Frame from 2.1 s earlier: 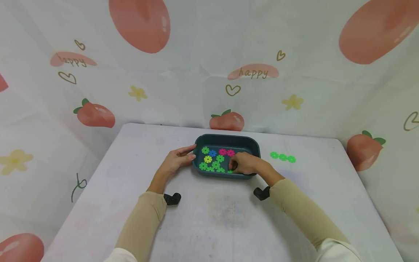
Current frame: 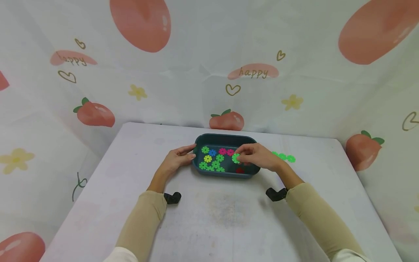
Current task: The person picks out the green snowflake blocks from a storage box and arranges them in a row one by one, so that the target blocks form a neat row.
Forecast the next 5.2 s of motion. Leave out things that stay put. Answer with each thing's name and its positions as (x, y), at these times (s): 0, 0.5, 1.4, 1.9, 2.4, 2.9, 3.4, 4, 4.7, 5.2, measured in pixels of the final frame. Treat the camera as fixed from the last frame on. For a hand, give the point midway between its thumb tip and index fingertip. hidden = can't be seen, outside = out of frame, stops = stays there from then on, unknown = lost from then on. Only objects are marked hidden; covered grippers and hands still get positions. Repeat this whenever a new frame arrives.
green snowflake block: (236, 158) (246, 152) (269, 149) (282, 150) (292, 154) (298, 157) (299, 159) (300, 161) hidden hidden
right hand: (235, 158) (245, 152) (269, 148) (283, 148) (294, 152) (301, 155) (302, 157) (302, 155) (293, 139) (281, 136)

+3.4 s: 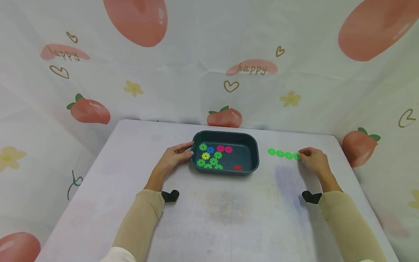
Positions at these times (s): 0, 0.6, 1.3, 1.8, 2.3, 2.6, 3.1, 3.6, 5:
right hand: (299, 154) (300, 152) (292, 137) (279, 133) (264, 134) (253, 138) unknown

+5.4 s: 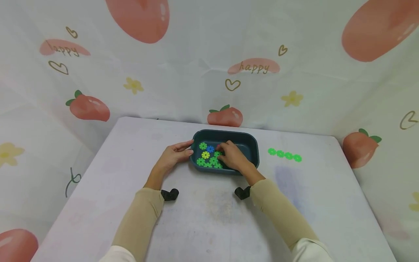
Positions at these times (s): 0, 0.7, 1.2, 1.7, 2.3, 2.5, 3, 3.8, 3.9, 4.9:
green snowflake block: (217, 154) (218, 154) (218, 154) (221, 151) (234, 144) (238, 144) (251, 142) (281, 142) (283, 143) (305, 155)
right hand: (215, 155) (216, 155) (217, 154) (219, 150) (231, 142) (237, 142) (250, 139) (282, 139) (284, 140) (308, 152)

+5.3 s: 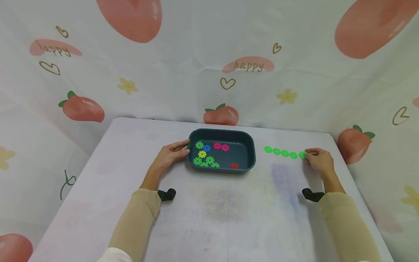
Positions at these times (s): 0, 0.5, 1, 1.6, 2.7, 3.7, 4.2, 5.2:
right hand: (306, 153) (305, 153) (304, 154) (298, 141) (271, 136) (244, 139) (228, 144) (213, 154)

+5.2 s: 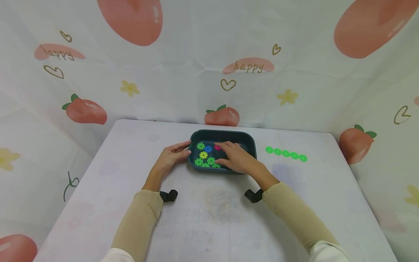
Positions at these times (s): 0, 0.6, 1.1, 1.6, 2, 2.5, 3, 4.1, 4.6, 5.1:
green snowflake block: (217, 166) (217, 166) (216, 166) (215, 166) (217, 165) (223, 156) (232, 150) (256, 142) (267, 144) (283, 145)
right hand: (214, 154) (211, 163) (213, 169) (213, 169) (216, 169) (220, 157) (229, 150) (255, 142) (268, 143) (284, 144)

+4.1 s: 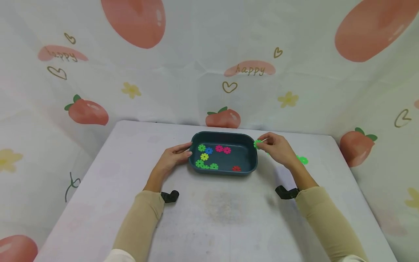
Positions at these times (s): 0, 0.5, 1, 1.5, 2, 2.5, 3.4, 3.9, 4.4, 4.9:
green snowflake block: (257, 144) (268, 146) (284, 147) (299, 149) (311, 156) (313, 160) stops
right hand: (256, 144) (269, 145) (285, 146) (301, 147) (315, 153) (317, 158) (312, 149) (296, 143) (280, 142) (264, 141)

